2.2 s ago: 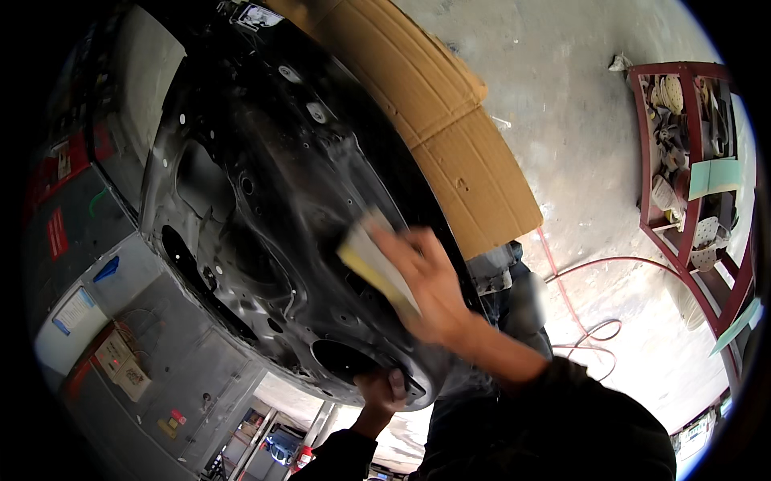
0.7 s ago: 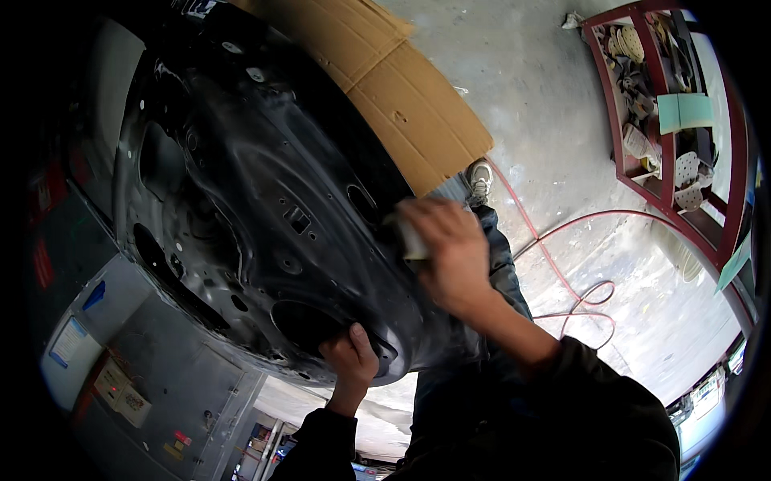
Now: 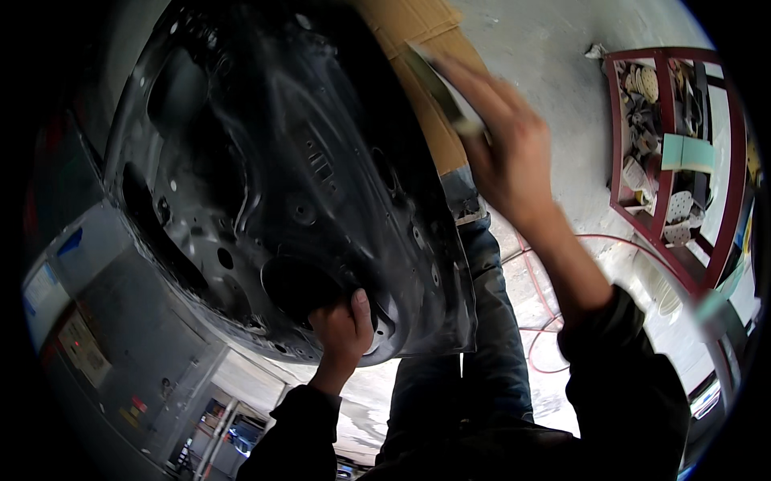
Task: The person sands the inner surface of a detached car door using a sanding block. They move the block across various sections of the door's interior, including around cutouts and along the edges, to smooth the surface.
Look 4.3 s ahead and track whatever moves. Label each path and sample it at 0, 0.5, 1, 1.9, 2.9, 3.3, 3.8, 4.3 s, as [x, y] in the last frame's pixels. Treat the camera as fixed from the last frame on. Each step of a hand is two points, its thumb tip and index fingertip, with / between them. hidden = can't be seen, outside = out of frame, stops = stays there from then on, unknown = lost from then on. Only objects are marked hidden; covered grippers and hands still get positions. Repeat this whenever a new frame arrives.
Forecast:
gray and yellow sanding block: [441, 91] [472, 202] [393, 25] [391, 45] [485, 257] [418, 149] [430, 154] [438, 192]
left hand: [363, 290]/[360, 309] [378, 280]/[373, 295] [385, 286]/[372, 310] [363, 257]/[370, 285] [357, 249]/[367, 279] stops
right hand: [459, 118]/[438, 61] [463, 249]/[440, 230] [393, 62]/[360, 49] [422, 61]/[378, 66] [485, 286]/[462, 275] [436, 158]/[415, 148] [455, 160]/[430, 167] [454, 199]/[436, 200]

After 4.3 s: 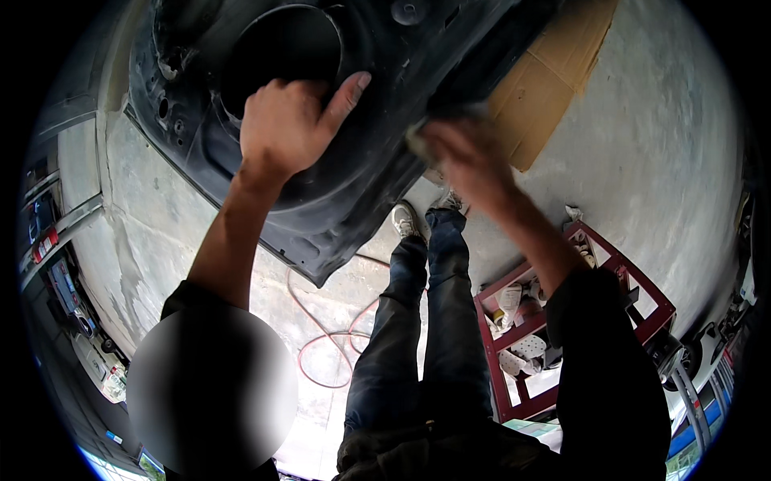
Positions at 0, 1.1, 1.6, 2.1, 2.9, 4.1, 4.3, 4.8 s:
gray and yellow sanding block: [434, 136] [462, 129] [484, 36] [516, 20] [430, 90] [374, 216] [527, 81] [486, 13]
left hand: [366, 81]/[319, 115] [331, 80]/[304, 113] [324, 78]/[294, 115] [341, 77]/[314, 111] [318, 81]/[293, 106] [332, 78]/[299, 112] [324, 79]/[303, 99] [317, 87]/[291, 123]
right hand: [436, 154]/[426, 139] [413, 150]/[421, 120] [467, 47]/[485, 39] [501, 34]/[527, 22] [404, 115]/[430, 93] [374, 233]/[407, 179] [493, 97]/[520, 75] [452, 21]/[501, 26]

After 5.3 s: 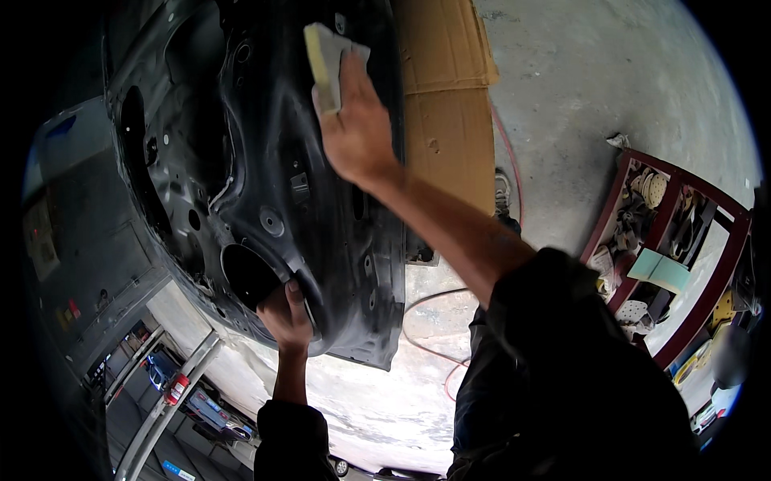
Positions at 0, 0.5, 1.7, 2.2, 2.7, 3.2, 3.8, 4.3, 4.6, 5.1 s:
gray and yellow sanding block: [334, 67] [292, 57] [273, 153] [298, 200] [248, 130] [421, 70] [401, 94] [412, 210] [414, 39] [415, 71]
left hand: [284, 286]/[293, 306] [287, 291]/[294, 315] [298, 281]/[304, 302] [306, 275]/[309, 299] [298, 271]/[307, 290] [294, 277]/[304, 296] [290, 288]/[300, 309] [295, 281]/[304, 303] [294, 280]/[304, 301] [294, 271]/[304, 293]
right hand: [308, 110]/[339, 70] [281, 102]/[310, 46] [300, 165]/[255, 146] [317, 190]/[275, 180] [282, 133]/[250, 109] [447, 90]/[413, 43] [411, 126]/[373, 117] [416, 225]/[389, 226] [427, 74]/[386, 67] [416, 110]/[396, 109]

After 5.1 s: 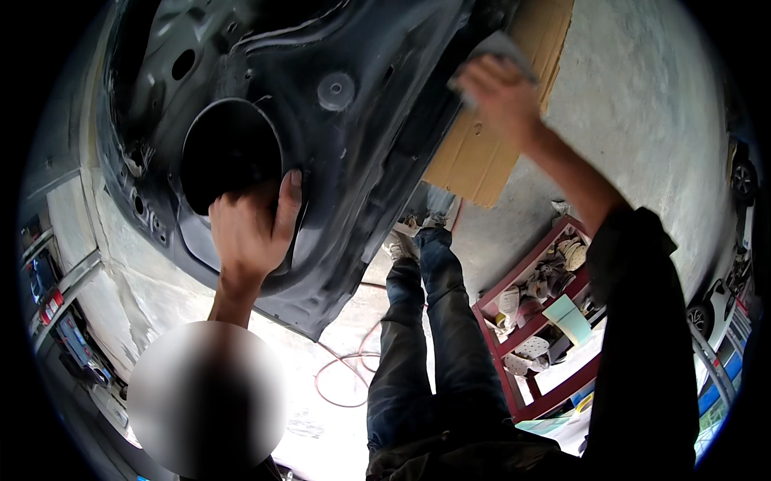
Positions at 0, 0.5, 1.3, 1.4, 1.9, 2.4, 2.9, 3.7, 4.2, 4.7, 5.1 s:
gray and yellow sanding block: [494, 67] [478, 85] [439, 152] [397, 209] [344, 316] [361, 313] [371, 275] [511, 127] [453, 24] outside outside
left hand: [291, 173]/[278, 210] [299, 167]/[283, 202] [307, 160]/[285, 196] [307, 160]/[286, 194] [305, 159]/[282, 194] [308, 161]/[283, 199] [315, 161]/[293, 198] [258, 196]/[243, 205] outside outside outside
right hand: [470, 95]/[456, 84] [459, 109]/[445, 96] [425, 188]/[406, 161] [382, 250]/[368, 224] [340, 334]/[322, 315] [350, 342]/[328, 324] [368, 298]/[348, 282] [513, 130]/[517, 125] [429, 17]/[470, 8] outside outside

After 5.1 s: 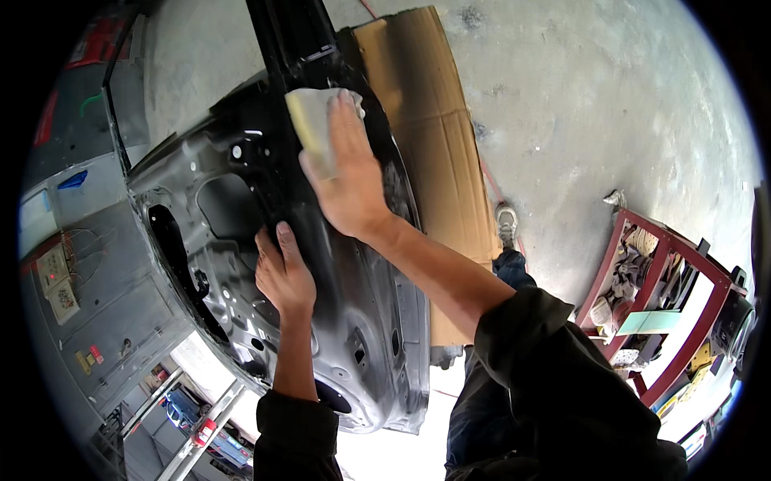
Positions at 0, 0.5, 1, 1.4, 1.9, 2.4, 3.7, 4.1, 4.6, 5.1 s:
gray and yellow sanding block: [319, 129] [327, 145] [340, 214] [346, 211] [386, 308] [373, 242] [421, 213] [431, 200] [437, 273] [420, 193]
left hand: [280, 223]/[269, 224] [279, 223]/[268, 225] [277, 225]/[268, 227] [277, 226]/[269, 227] [276, 224]/[264, 226] [279, 219]/[264, 223] [288, 214]/[272, 224] stops
right hand: [312, 166]/[343, 108] [325, 198]/[342, 137] [330, 236]/[346, 173] [338, 232]/[352, 174] [368, 320]/[383, 273] [364, 268]/[384, 226] [422, 246]/[398, 247] [421, 231]/[401, 223] [440, 290]/[412, 287] [419, 202]/[417, 153]

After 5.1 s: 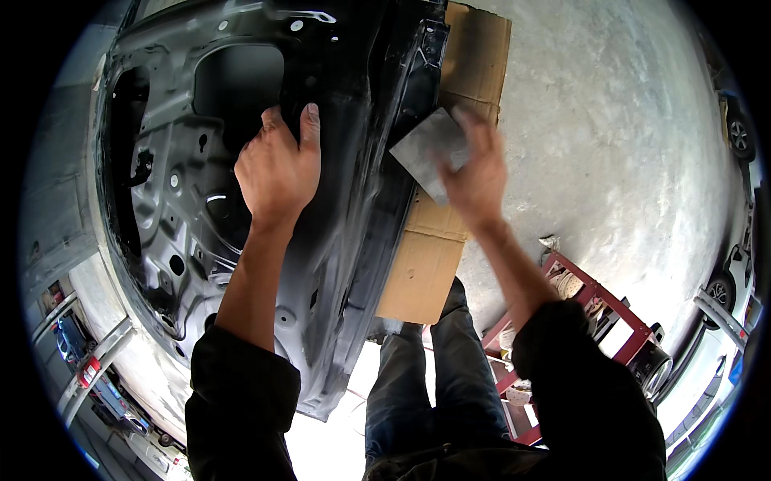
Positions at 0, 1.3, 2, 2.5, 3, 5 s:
gray and yellow sanding block: [431, 153] [436, 76] [393, 240] [420, 130] [402, 183] [350, 138]
left hand: [311, 108]/[277, 119] [310, 109]/[274, 118] [304, 109]/[264, 117] [297, 102]/[262, 113] [295, 105]/[267, 109] [290, 116]/[260, 119]
right hand: [424, 161]/[448, 117] [451, 96]/[431, 73] [392, 240]/[375, 225] [405, 152]/[389, 128] [387, 211]/[380, 196] [323, 167]/[368, 115]

